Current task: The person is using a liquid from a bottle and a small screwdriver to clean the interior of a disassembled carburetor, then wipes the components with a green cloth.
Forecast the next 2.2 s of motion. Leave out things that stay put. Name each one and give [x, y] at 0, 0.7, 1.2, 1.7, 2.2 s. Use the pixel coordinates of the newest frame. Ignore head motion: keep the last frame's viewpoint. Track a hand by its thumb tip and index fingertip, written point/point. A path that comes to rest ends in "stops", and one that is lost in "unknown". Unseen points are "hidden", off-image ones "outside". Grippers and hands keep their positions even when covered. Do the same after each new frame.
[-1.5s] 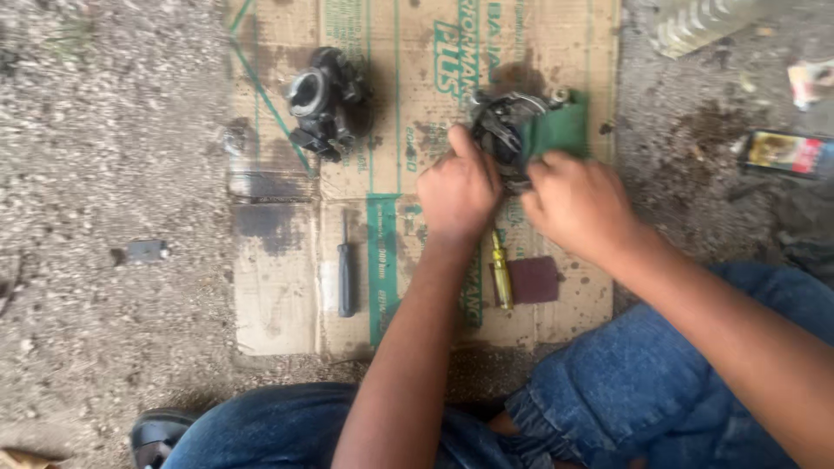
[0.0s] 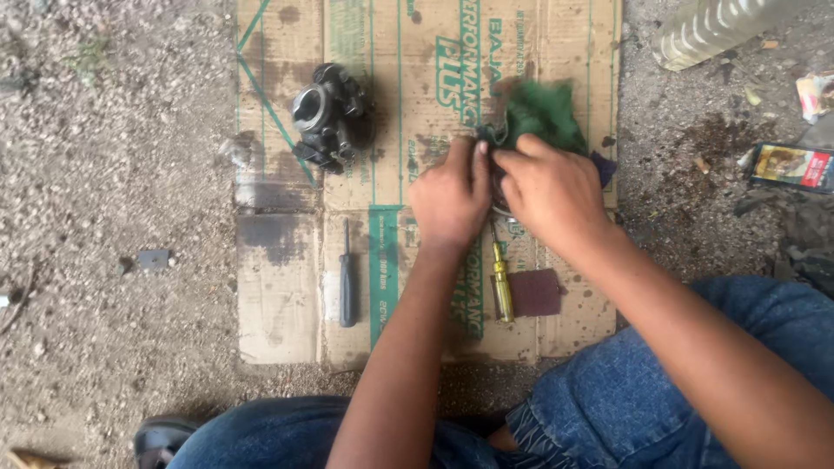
green cloth: [547, 117] [541, 176] [626, 72] [544, 121] [572, 130]
round metal carburetor bowl: [506, 163] [510, 169] [525, 167] [521, 170] [519, 159]
right hand: [505, 180]/[498, 157] [551, 218]/[527, 210] [666, 47]/[679, 47] [542, 163]/[528, 138] [552, 183]/[550, 159]

